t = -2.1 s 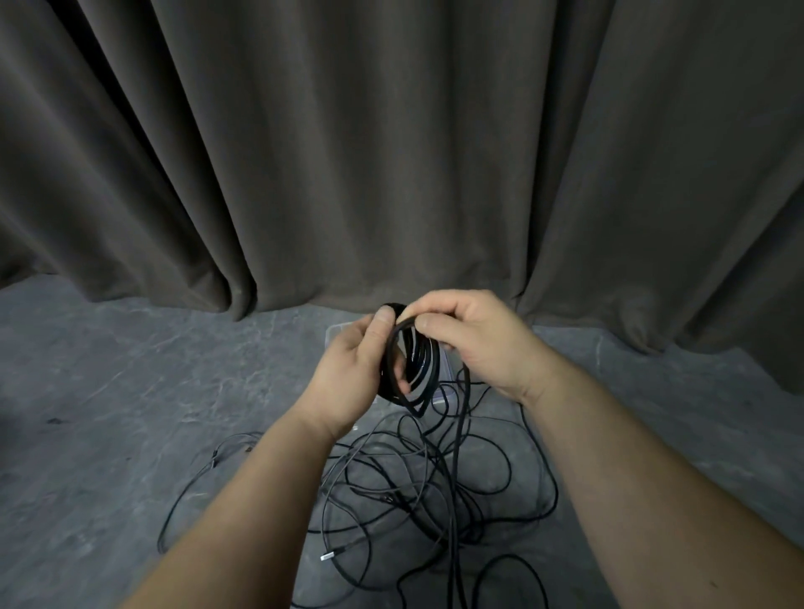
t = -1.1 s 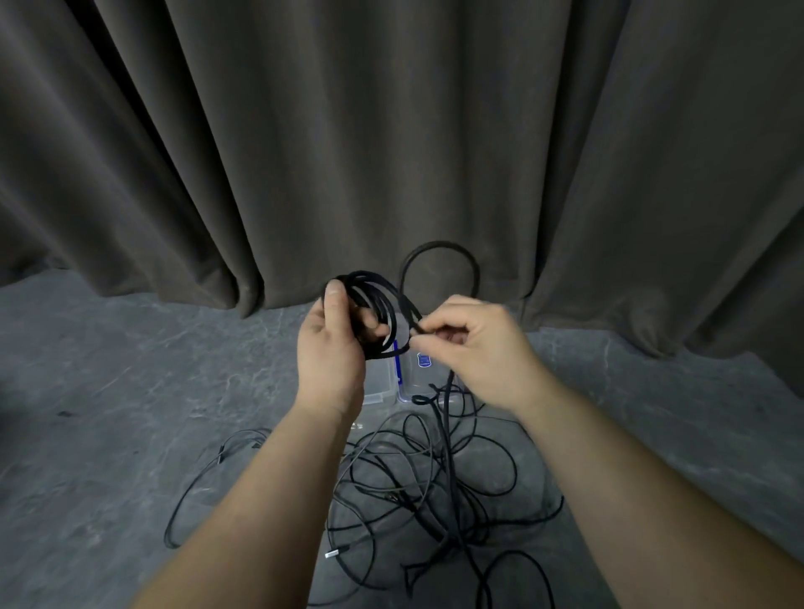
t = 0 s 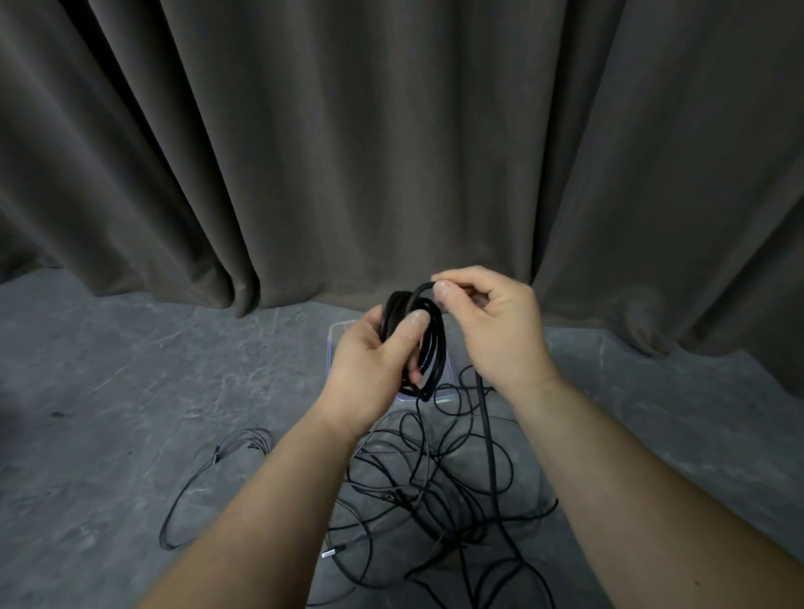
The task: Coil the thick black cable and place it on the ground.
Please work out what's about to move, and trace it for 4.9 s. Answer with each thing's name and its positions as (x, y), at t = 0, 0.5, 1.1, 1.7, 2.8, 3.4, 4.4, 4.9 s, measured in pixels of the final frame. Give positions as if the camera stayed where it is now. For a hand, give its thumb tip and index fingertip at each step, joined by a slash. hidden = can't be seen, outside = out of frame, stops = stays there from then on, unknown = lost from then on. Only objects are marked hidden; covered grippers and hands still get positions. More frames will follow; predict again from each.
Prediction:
thick black cable: (425, 344) (410, 338) (417, 335) (421, 326) (423, 327) (291, 295) (374, 334) (432, 363)
left hand: (418, 309)/(417, 329) (389, 292)/(394, 317) (423, 311)/(422, 314) (392, 288)/(406, 260) (380, 291)/(401, 269) (230, 281)/(246, 256) (363, 301)/(380, 286) (385, 301)/(424, 302)
right hand: (437, 284)/(430, 280) (386, 409)/(398, 265) (377, 401)/(397, 272) (373, 384)/(406, 273) (393, 386)/(409, 272) (448, 364)/(450, 347) (429, 366)/(421, 377) (414, 318)/(427, 311)

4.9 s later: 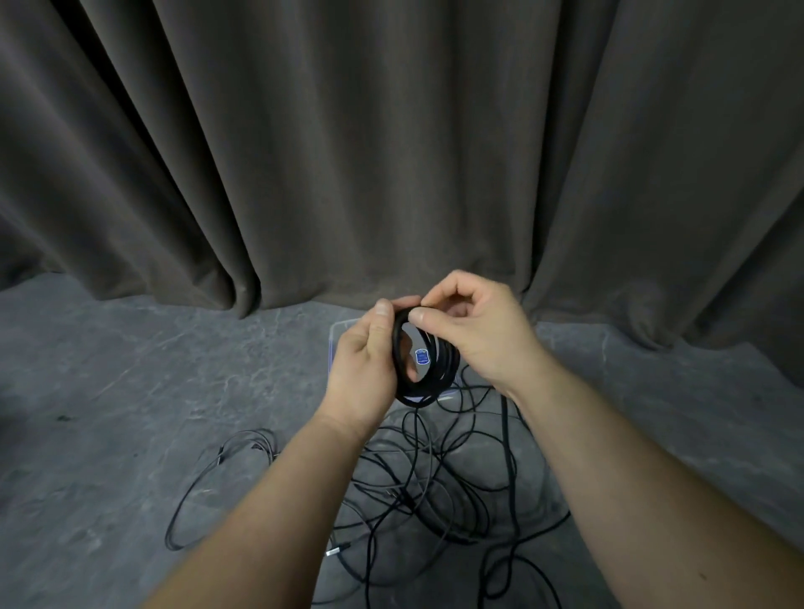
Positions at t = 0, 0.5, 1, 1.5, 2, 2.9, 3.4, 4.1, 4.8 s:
thick black cable: (430, 362) (426, 352) (420, 341) (427, 337) (418, 343) (346, 323) (433, 352) (422, 345) (406, 333)
left hand: (381, 300)/(421, 301) (377, 290)/(414, 292) (412, 302)/(415, 287) (429, 304)/(423, 276) (413, 299)/(429, 281) (327, 289)/(332, 272) (383, 295)/(417, 295) (391, 295)/(409, 292) (369, 288)/(381, 278)
right hand: (411, 316)/(423, 309) (412, 298)/(422, 293) (431, 288)/(411, 280) (455, 265)/(429, 302) (432, 266)/(409, 308) (400, 358)/(394, 362) (400, 312)/(430, 307) (434, 283)/(409, 300) (374, 403)/(402, 262)

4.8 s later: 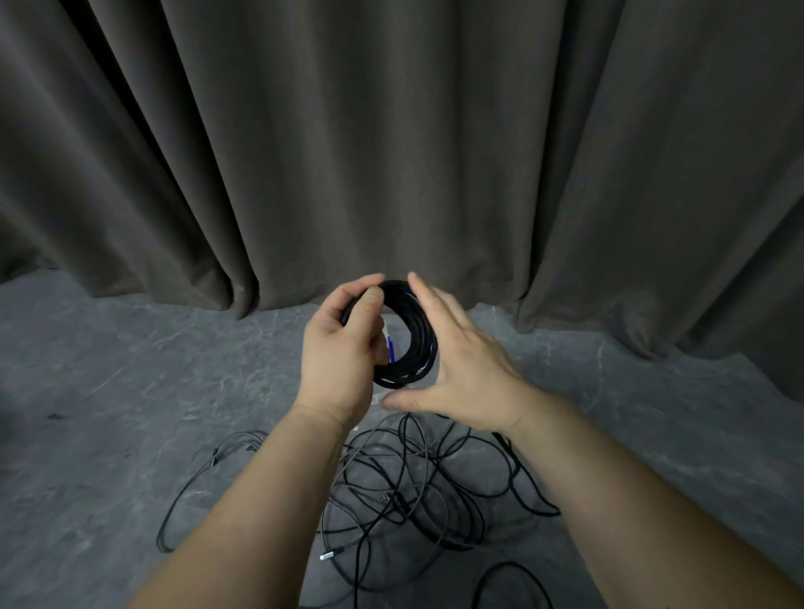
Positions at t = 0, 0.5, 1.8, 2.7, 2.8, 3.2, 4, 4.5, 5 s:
thick black cable: (410, 337) (412, 335) (403, 351) (424, 351) (424, 352) (414, 337) (414, 339) (419, 327) (357, 311)
left hand: (373, 291)/(386, 281) (396, 303)/(398, 287) (381, 302)/(398, 301) (393, 289)/(420, 297) (419, 310)/(420, 302) (386, 299)/(394, 283) (399, 305)/(406, 281) (423, 300)/(402, 271) (308, 277)/(313, 273)
right hand: (377, 406)/(406, 267) (371, 399)/(407, 285) (413, 327)/(415, 311) (423, 302)/(422, 297) (423, 301)/(421, 297) (397, 382)/(400, 283) (373, 412)/(406, 276) (391, 382)/(412, 270) (450, 368)/(441, 331)

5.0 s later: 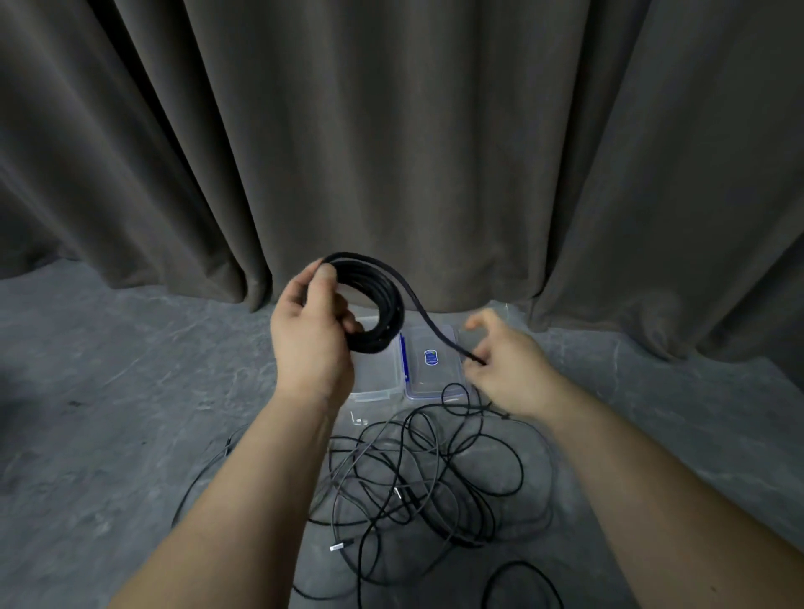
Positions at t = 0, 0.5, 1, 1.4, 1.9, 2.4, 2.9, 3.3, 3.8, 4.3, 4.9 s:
thick black cable: (374, 304) (379, 319) (450, 355) (449, 357) (435, 332) (434, 332) (450, 334) (444, 328) (405, 311) (319, 299) (409, 326)
left hand: (327, 268)/(331, 265) (369, 285)/(348, 266) (423, 285)/(435, 292) (445, 307)/(437, 292) (403, 289)/(410, 275) (408, 284)/(409, 272) (446, 298)/(442, 275) (443, 298)/(433, 269) (376, 280)/(369, 258) (281, 279)/(279, 269) (415, 305)/(395, 274)
right hand: (467, 364)/(458, 327) (441, 369)/(411, 378) (426, 317)/(446, 299) (429, 310)/(446, 303) (463, 293)/(456, 289) (456, 299)/(443, 285) (477, 274)/(443, 293) (471, 269)/(435, 283) (457, 360)/(447, 327) (480, 344)/(485, 336) (430, 352)/(419, 351)

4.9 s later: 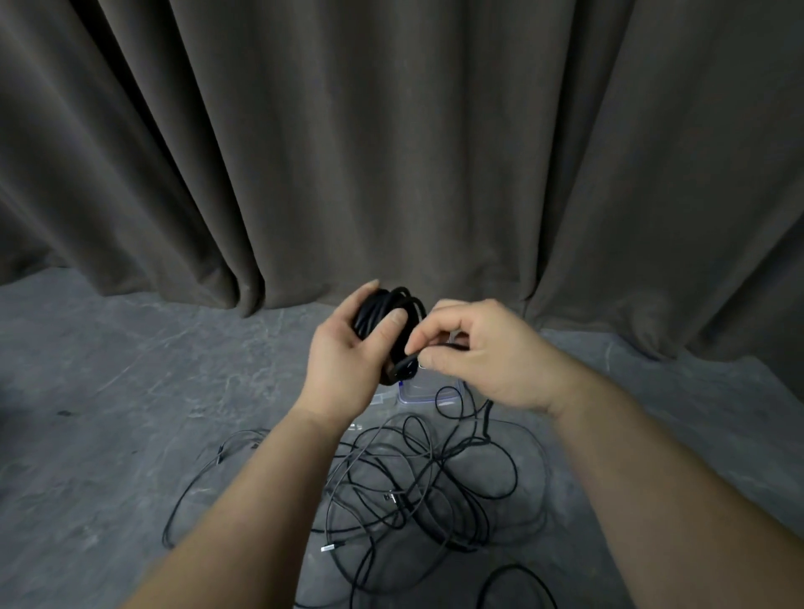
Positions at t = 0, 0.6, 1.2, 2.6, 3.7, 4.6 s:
thick black cable: (394, 331) (432, 361) (394, 324) (438, 345) (427, 343) (381, 333)
left hand: (401, 311)/(381, 280) (434, 306)/(419, 295) (366, 290)/(364, 277) (437, 300)/(431, 279) (416, 309)/(421, 273) (370, 306)/(372, 278)
right hand: (415, 357)/(404, 357) (404, 320)/(426, 312) (438, 309)/(444, 320) (467, 280)/(448, 303) (455, 275)/(434, 321) (417, 355)/(393, 372)

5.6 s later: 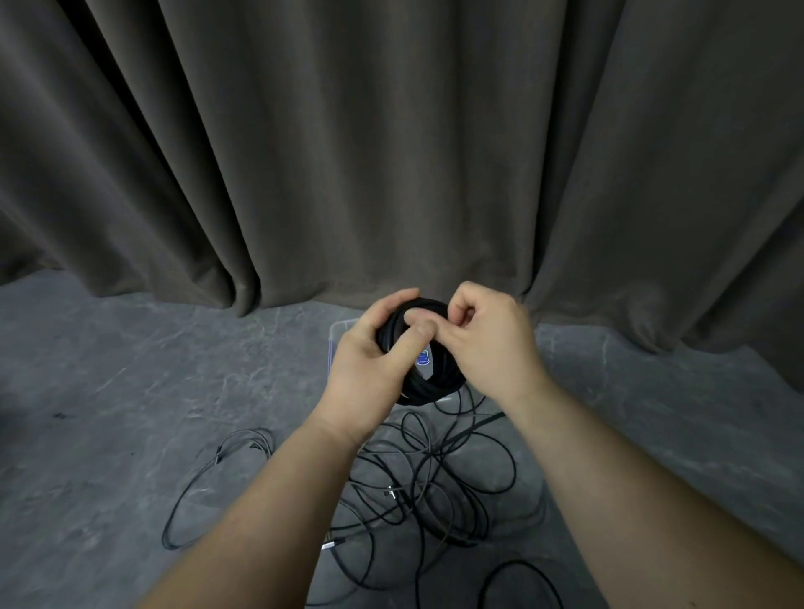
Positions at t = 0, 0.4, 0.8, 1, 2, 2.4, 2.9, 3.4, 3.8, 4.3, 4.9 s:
thick black cable: (427, 359) (415, 345) (422, 338) (430, 341) (415, 329) (413, 322) (406, 320) (373, 313) (313, 313) (349, 324) (395, 349)
left hand: (429, 319)/(427, 289) (386, 314)/(397, 285) (390, 318)/(406, 281) (400, 326)/(418, 285) (391, 304)/(389, 285) (399, 291)/(383, 268) (399, 295)/(384, 266) (326, 278)/(334, 259) (264, 283)/(271, 269) (334, 297)/(331, 274) (394, 322)/(399, 303)
right hand: (407, 312)/(455, 332) (444, 311)/(443, 308) (451, 286)/(446, 285) (457, 286)/(451, 286) (380, 390)/(420, 263) (377, 376)/(425, 267) (371, 369)/(409, 275) (415, 388)/(404, 315) (475, 340)/(483, 334) (429, 390)/(418, 388) (431, 391)/(424, 398)

